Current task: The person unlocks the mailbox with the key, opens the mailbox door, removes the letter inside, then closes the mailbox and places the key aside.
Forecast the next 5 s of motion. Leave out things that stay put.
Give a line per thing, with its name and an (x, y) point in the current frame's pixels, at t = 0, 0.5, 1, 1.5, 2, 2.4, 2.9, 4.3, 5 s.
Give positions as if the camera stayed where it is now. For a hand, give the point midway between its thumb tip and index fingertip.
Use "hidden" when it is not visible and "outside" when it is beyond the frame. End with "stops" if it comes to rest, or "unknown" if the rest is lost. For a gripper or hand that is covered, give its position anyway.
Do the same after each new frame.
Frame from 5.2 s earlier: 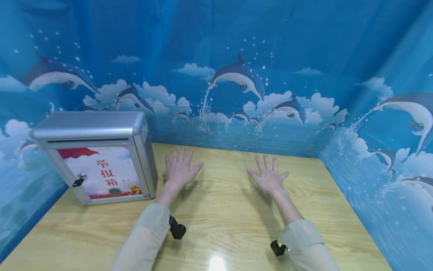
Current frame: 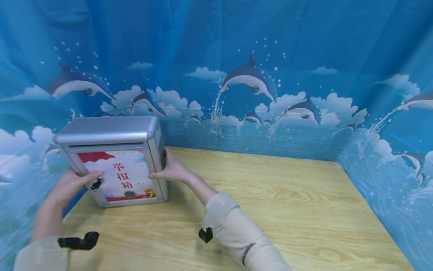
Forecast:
silver metal mailbox: (116, 161) (116, 162) (115, 161) (123, 154) (138, 144) (151, 143) (171, 142) (218, 144) (233, 148)
black-headed keys: (96, 184) (96, 184) (95, 184) (103, 177) (118, 168) (131, 166) (150, 164) (194, 161) (209, 164)
left hand: (99, 162) (98, 163) (97, 161) (107, 153) (121, 146) (132, 144) (152, 144) (196, 144) (210, 148)

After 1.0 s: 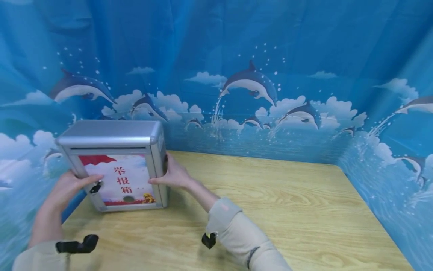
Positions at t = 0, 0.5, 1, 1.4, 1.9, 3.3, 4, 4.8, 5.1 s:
silver metal mailbox: (116, 165) (124, 157) (139, 148) (152, 146) (172, 146) (218, 147) (233, 151) (246, 156) (246, 156)
black-headed keys: (95, 188) (104, 181) (119, 172) (131, 170) (151, 167) (195, 165) (209, 167) (224, 172) (225, 174)
left hand: (98, 165) (108, 157) (122, 149) (133, 148) (152, 147) (196, 148) (211, 151) (224, 156) (225, 157)
right hand: (154, 165) (163, 159) (178, 152) (190, 151) (206, 150) (246, 155) (259, 158) (271, 159) (270, 161)

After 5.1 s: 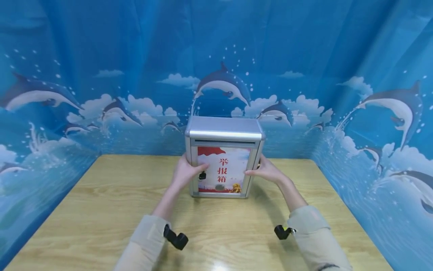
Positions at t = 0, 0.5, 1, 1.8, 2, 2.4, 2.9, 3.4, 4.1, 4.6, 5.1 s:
left hand: (202, 159) (202, 157) (200, 156) (188, 138) (188, 131) (196, 128) (204, 133) (204, 132) unknown
right hand: (247, 160) (247, 158) (247, 161) (254, 172) (253, 177) (236, 187) (211, 182) (201, 177) stops

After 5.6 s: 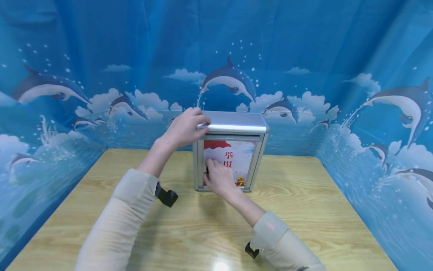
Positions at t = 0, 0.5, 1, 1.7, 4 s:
black-headed keys: (207, 170) (212, 179) (223, 191) (243, 206) hidden
left hand: (209, 127) (209, 127) (209, 128) (210, 127) (221, 153)
right hand: (207, 170) (207, 181) (217, 194) (241, 204) unknown

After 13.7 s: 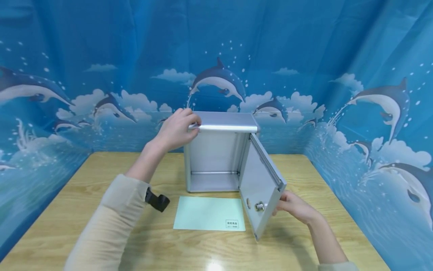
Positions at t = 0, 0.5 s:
right hand: (268, 207) (252, 207)

